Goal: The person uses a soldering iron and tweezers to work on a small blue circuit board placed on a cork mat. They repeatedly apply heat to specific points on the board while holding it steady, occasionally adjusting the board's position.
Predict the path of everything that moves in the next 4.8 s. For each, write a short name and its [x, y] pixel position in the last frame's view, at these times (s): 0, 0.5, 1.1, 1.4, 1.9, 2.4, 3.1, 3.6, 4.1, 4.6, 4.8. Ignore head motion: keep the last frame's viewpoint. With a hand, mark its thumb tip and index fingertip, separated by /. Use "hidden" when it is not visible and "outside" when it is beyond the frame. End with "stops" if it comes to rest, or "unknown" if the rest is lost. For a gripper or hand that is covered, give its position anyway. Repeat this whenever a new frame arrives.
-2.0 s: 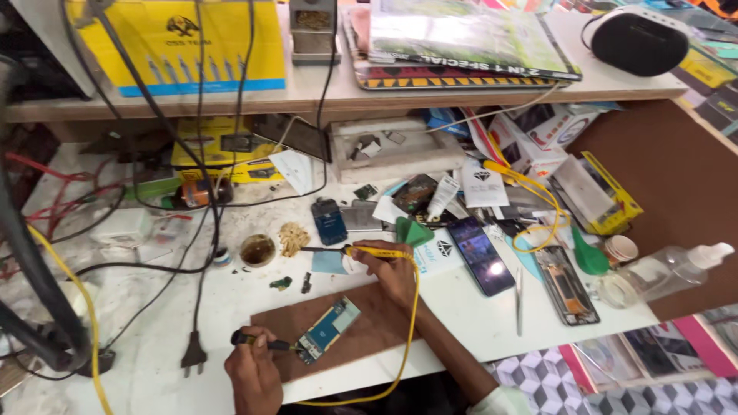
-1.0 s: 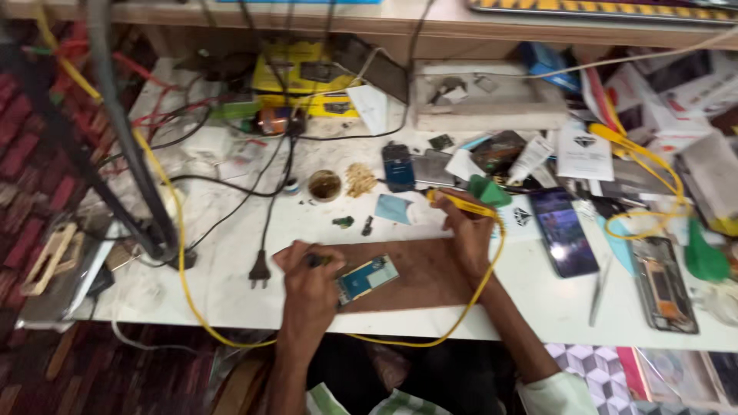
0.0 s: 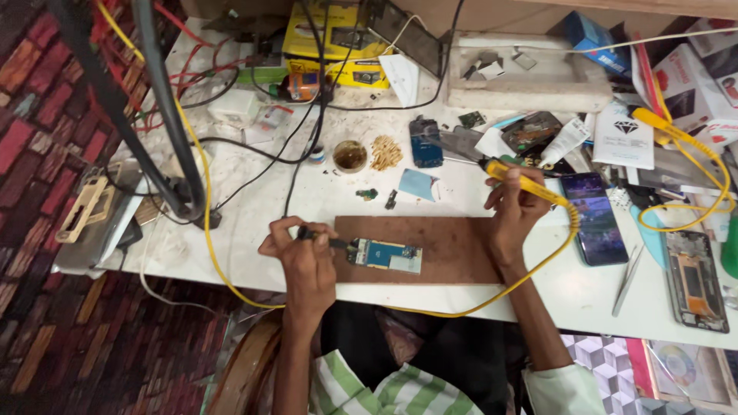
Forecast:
yellow soldering iron: [503, 173] [513, 177] [527, 208] [523, 213] [526, 255] [511, 272] [512, 276] [513, 277] [506, 279] stops
black and yellow precision hand tool: [319, 237] [345, 234] [340, 237] [341, 233] [335, 232] [328, 238] [325, 252] [328, 257] stops
left hand: [327, 234]/[333, 247] [356, 233]/[352, 237] [353, 236]/[351, 241] [351, 235]/[350, 239] [346, 233]/[345, 238] [339, 232]/[340, 236] [337, 243]/[338, 251] [341, 249]/[339, 254] [344, 249]/[341, 253] stops
right hand: [512, 170]/[504, 169] [529, 171]/[513, 181] [544, 208]/[532, 202] [537, 213]/[532, 209] [557, 247]/[530, 257] [534, 259]/[518, 275] [540, 265]/[520, 276] [537, 268]/[519, 277] [530, 270]/[513, 283] stops

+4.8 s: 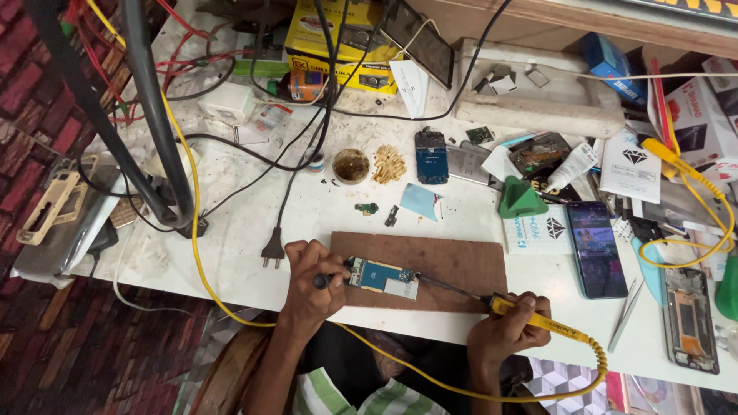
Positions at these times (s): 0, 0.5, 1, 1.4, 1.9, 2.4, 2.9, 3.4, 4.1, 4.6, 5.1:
yellow soldering iron: [507, 307] [501, 289] [479, 298] [484, 287] [476, 295] [489, 295] [496, 306] [498, 303] [500, 306] [510, 307] [500, 306]
right hand: [532, 299]/[513, 312] [526, 277]/[513, 297] [470, 276]/[475, 297] [467, 276]/[483, 275] [463, 286]/[477, 285] [487, 286]/[493, 287] [508, 296]/[506, 309] [516, 296]/[499, 306] [518, 302]/[505, 311] [528, 301]/[516, 313] [519, 301]/[508, 311]

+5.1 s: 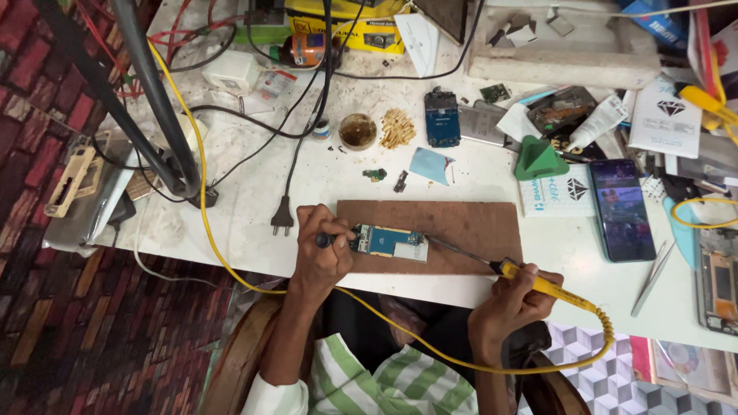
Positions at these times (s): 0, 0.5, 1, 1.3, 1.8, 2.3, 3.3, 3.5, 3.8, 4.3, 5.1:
yellow soldering iron: [514, 272] [514, 271] [518, 270] [510, 270] [508, 267] [508, 206] [471, 157] [462, 160] [463, 160] [512, 182] [527, 215]
right hand: [534, 267]/[523, 277] [533, 265]/[524, 275] [535, 266]/[525, 277] [530, 263]/[521, 275] [526, 264]/[518, 275] [509, 208]/[514, 205] [460, 161]/[460, 159] [456, 166]/[456, 163] [454, 167]/[455, 162] [506, 189]/[512, 176] [526, 226]/[531, 214]

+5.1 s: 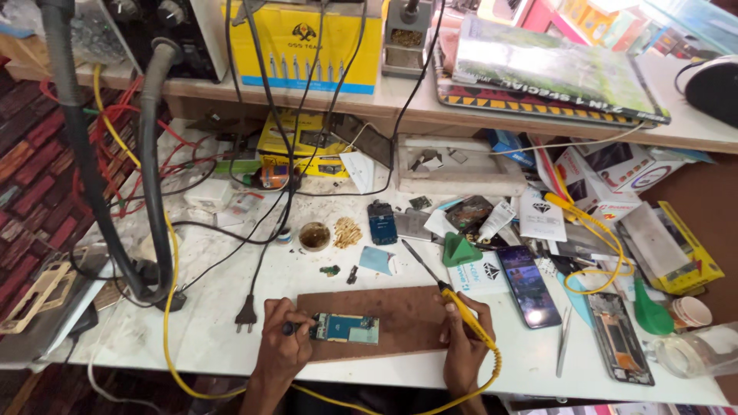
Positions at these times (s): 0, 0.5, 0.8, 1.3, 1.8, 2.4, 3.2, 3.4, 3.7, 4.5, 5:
yellow soldering iron: [452, 297] [456, 307] [471, 312] [478, 338] [462, 350] [454, 354] [455, 355] [453, 353] [461, 352] [450, 350] [449, 353]
black and yellow precision hand tool: [296, 326] [295, 328] [294, 328] [299, 332] [309, 340] [309, 345] [308, 344] [307, 345] [306, 342] [302, 340] [275, 327]
left hand: [309, 319]/[306, 324] [307, 318]/[306, 324] [305, 320]/[304, 325] [313, 324]/[311, 328] [321, 331]/[318, 333] [322, 331]/[318, 332] [321, 335]/[316, 332] [321, 334]/[317, 334] [318, 333]/[314, 334] [315, 331]/[311, 331] [289, 327]/[295, 326]
right hand: [452, 306]/[456, 297] [455, 314]/[457, 305] [477, 322]/[472, 310] [500, 344]/[481, 330] [484, 347]/[471, 351] [475, 345]/[466, 355] [473, 344]/[463, 356] [471, 343]/[462, 355] [479, 345]/[469, 357] [467, 339]/[458, 353] [466, 344]/[458, 357]

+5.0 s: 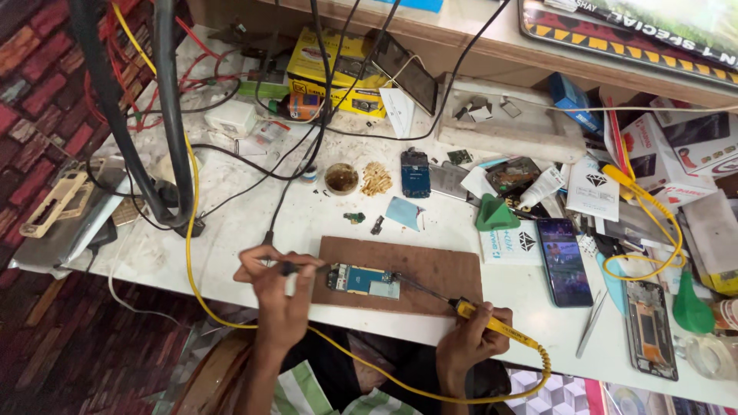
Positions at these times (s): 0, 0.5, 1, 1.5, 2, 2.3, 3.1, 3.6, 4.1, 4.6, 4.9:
yellow soldering iron: [469, 310] [488, 319] [516, 331] [516, 324] [513, 328] stops
black and yellow precision hand tool: [297, 269] [269, 311] [380, 265] [381, 236] [367, 235] [382, 240] [387, 245] [385, 244] [389, 243] [391, 248] [390, 249]
small blue circuit board with white label: [366, 281] [366, 281] [366, 281] [366, 281] [366, 281] [366, 281] [366, 281] [366, 281] [366, 281] [384, 275] [383, 270]
left hand: [312, 270]/[317, 269] [272, 303]/[275, 304] [381, 270]/[382, 269] [382, 240]/[382, 244] [372, 236]/[372, 244] [386, 241]/[391, 249] [392, 251]/[390, 255] [380, 255]/[388, 250] [386, 254]/[388, 249] [392, 263]/[389, 245] [393, 259]/[385, 250]
right hand: [490, 304]/[479, 316] [505, 334]/[498, 327] [532, 360]/[523, 340] [531, 348]/[520, 330] [534, 352]/[522, 329] [534, 352]/[524, 335] [531, 345]/[521, 328] [533, 343]/[519, 327] [535, 341]/[521, 328] [531, 336]/[515, 329] [529, 341]/[516, 326]

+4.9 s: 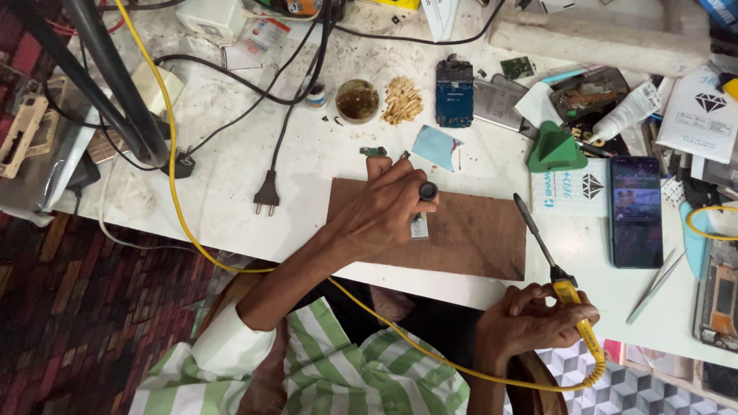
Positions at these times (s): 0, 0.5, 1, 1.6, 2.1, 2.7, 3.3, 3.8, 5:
yellow soldering iron: [566, 293] [570, 292] [583, 289] [577, 285] [581, 286] [587, 288] [589, 290] [592, 287] [554, 252]
black and yellow precision hand tool: [427, 194] [425, 204] [365, 189] [339, 213] [355, 221] [362, 254] [356, 232] [465, 229] [372, 271]
small blue circuit board with white label: [416, 226] [421, 218] [418, 237] [425, 268] [425, 268] [425, 268] [425, 268] [512, 274] [462, 242]
left hand: [429, 205]/[420, 196] [425, 205]/[427, 204] [369, 194]/[375, 188] [349, 220]/[355, 219] [366, 221]/[373, 225] [369, 260]/[375, 256] [365, 234]/[367, 223] [453, 238]/[469, 227] [376, 266]/[381, 262]
right hand: [592, 317]/[573, 290] [596, 315]/[577, 292] [616, 306]/[596, 288] [609, 304]/[582, 286] [608, 309]/[584, 288] [622, 311]/[587, 287] [621, 312]/[584, 285] [623, 311]/[584, 283] [587, 258]/[566, 252]

